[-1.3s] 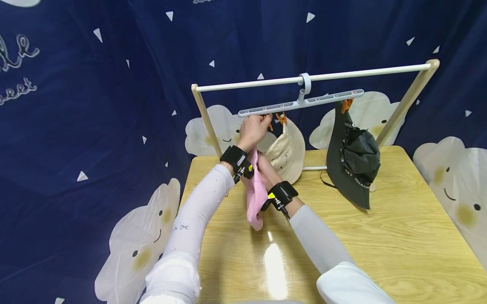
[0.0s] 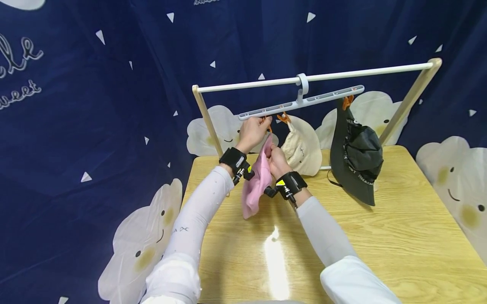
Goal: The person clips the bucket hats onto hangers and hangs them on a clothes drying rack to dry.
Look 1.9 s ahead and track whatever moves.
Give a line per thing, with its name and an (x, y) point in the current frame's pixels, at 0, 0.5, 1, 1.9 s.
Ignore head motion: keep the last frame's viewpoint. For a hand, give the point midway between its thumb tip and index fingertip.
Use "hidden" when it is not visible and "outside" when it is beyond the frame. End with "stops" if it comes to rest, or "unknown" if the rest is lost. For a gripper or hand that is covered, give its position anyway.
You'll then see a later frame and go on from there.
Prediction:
pink bucket hat: (257, 182) (262, 179) (262, 178) (265, 167)
right hand: (272, 145) (273, 139) (272, 134) (278, 129)

